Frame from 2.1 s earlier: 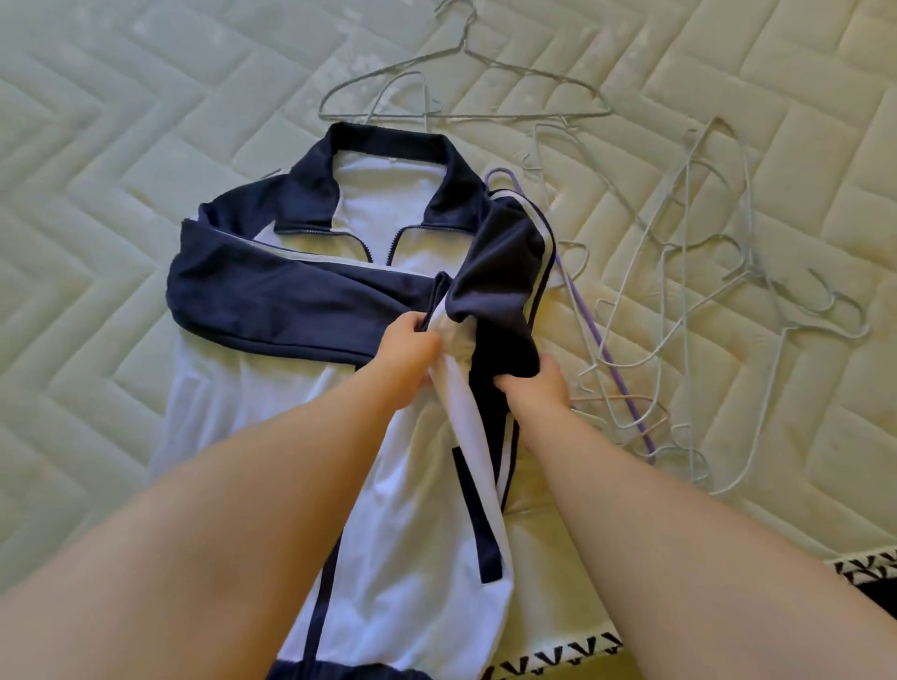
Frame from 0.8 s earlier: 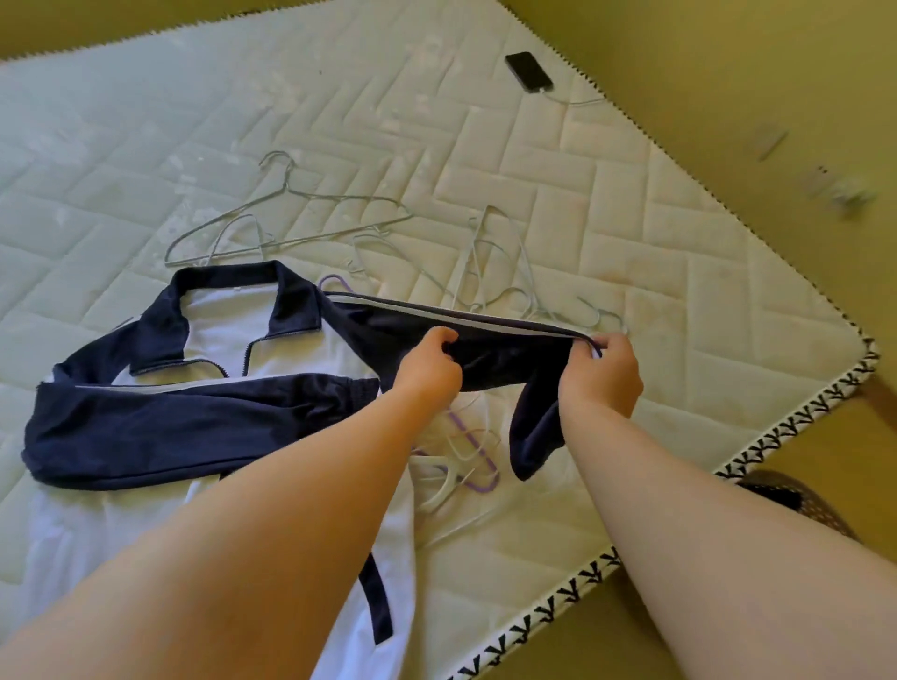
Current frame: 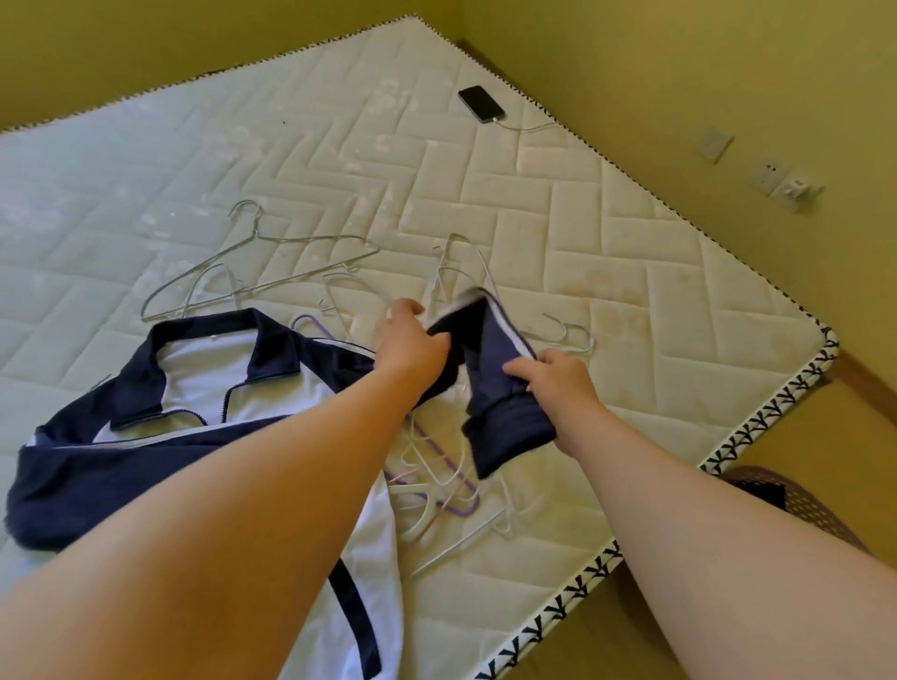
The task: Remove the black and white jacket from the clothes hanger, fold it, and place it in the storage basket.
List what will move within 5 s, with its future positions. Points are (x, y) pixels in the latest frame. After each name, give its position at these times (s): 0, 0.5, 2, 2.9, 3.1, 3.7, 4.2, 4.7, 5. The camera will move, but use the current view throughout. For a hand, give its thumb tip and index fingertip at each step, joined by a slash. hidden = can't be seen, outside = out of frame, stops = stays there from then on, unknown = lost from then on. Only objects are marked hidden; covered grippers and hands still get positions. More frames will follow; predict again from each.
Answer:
black and white jacket: (196, 456) (159, 512) (174, 580) (175, 616) (176, 617) (149, 648) (166, 633) (129, 655) outside
left hand: (445, 325)/(426, 313) (220, 367)/(204, 331) outside/(152, 671) outside outside outside outside outside outside
right hand: (506, 367)/(520, 375) (211, 286)/(178, 321) outside outside outside outside outside outside outside

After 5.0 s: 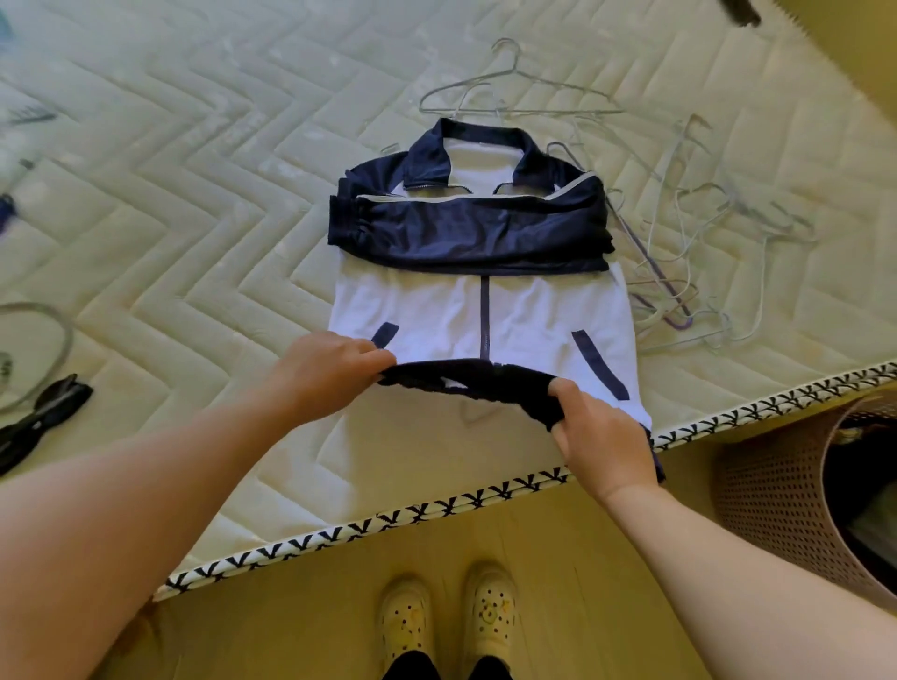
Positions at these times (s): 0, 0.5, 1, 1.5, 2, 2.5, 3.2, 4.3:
black and white jacket: (484, 287) (470, 289) (483, 244) (483, 249) (478, 256) (470, 243) (433, 186) (412, 228)
left hand: (354, 382)/(366, 372) (363, 377)/(343, 351) (374, 124)/(381, 126) (444, 130)/(437, 94) (465, 207)/(458, 182) (498, 245)/(501, 219) (448, 86)/(469, 121) (377, 210)/(339, 216)
right hand: (564, 449)/(558, 399) (555, 405)/(550, 397) (581, 169)/(582, 166) (525, 159)/(529, 126) (484, 208)/(490, 187) (562, 239)/(602, 248) (428, 123)/(434, 129) (447, 211)/(485, 221)

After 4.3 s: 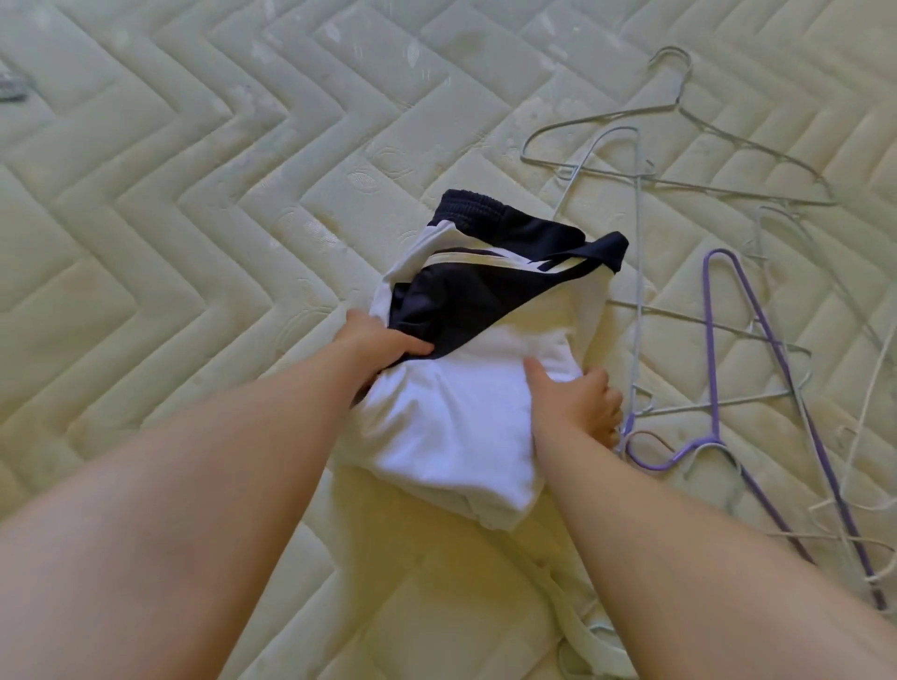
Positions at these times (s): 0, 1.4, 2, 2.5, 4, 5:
black and white jacket: (476, 358) hidden outside outside outside outside

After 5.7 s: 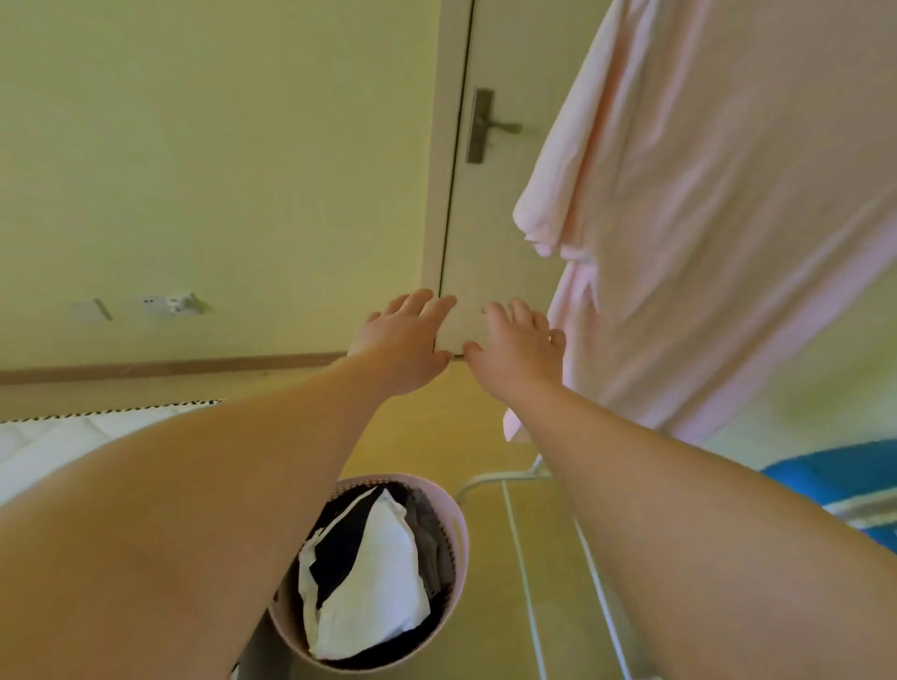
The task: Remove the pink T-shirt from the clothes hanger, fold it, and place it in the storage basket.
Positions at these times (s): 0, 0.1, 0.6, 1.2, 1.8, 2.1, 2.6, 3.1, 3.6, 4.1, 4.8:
pink T-shirt with cartoon print: (715, 196) (715, 196) (715, 196) (820, 190) (857, 136) (894, 46) (495, 258) hidden hidden hidden hidden
left hand: (452, 343)/(453, 283) (477, 310)/(478, 248) (682, 36)/outside outside outside outside outside unknown
right hand: (469, 336)/(483, 303) (496, 304)/(514, 269) (720, 79)/(758, 35) outside outside outside outside unknown

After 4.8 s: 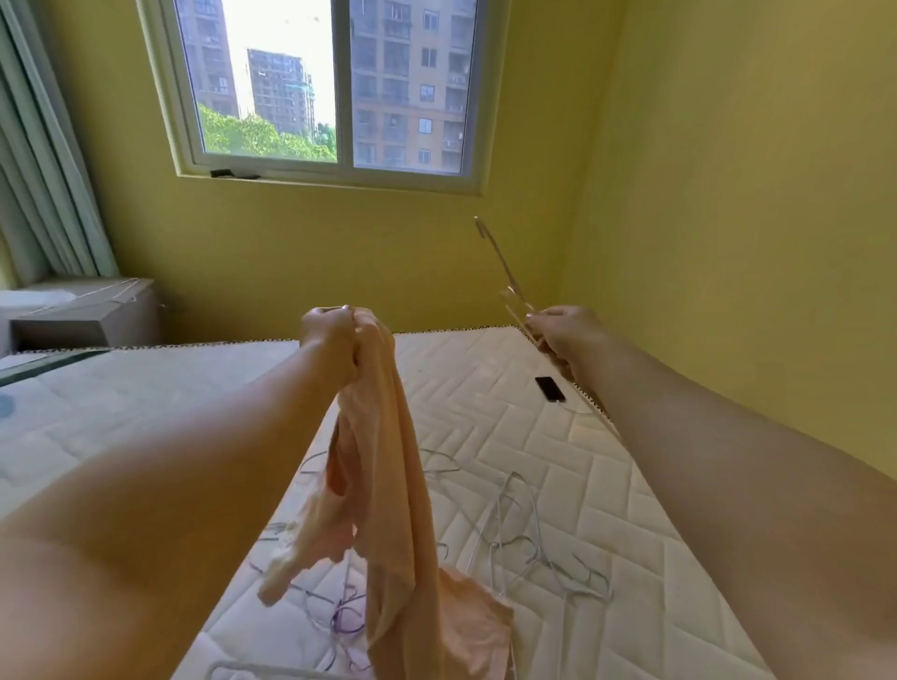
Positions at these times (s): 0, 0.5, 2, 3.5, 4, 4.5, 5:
pink T-shirt with cartoon print: (392, 519) (423, 598) (335, 570) outside outside outside (152, 612)
pale pink wire hanger: (540, 329) (515, 527) (565, 620) stops
left hand: (348, 315)/(355, 315) (389, 452)/(383, 450) (346, 403)/(359, 404) outside/(36, 373) outside outside (111, 336)/(114, 341)
right hand: (528, 319)/(521, 324) (526, 510)/(517, 513) (386, 326)/(364, 334) (453, 342)/(439, 342) (340, 402)/(310, 359) (32, 228)/(167, 239) (374, 370)/(385, 368)

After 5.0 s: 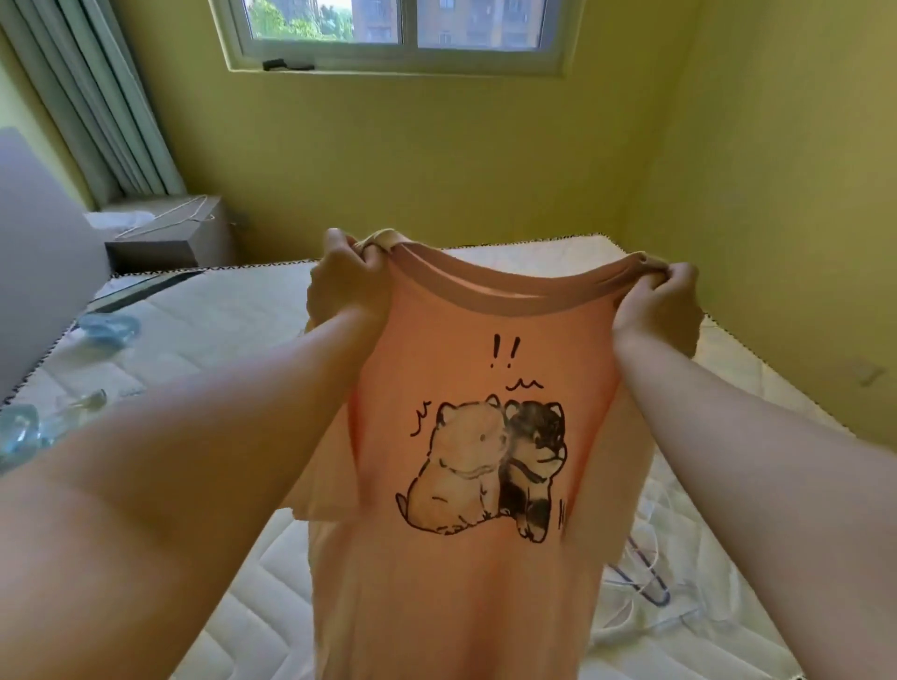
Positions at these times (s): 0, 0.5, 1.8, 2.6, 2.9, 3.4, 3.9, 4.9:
pink T-shirt with cartoon print: (469, 519) (466, 472) (450, 536) (466, 544) (471, 544) (471, 546) (482, 548) (460, 561)
left hand: (359, 240)/(357, 246) (430, 357)/(414, 336) outside/(508, 643) (544, 660)/(539, 645) (533, 642)/(534, 649) (532, 637)/(539, 635) outside/(539, 674) outside/(351, 648)
right hand: (673, 271)/(662, 269) (514, 357)/(522, 339) outside/(542, 667) outside/(590, 679) outside (569, 674)/(570, 666) outside outside/(382, 669)

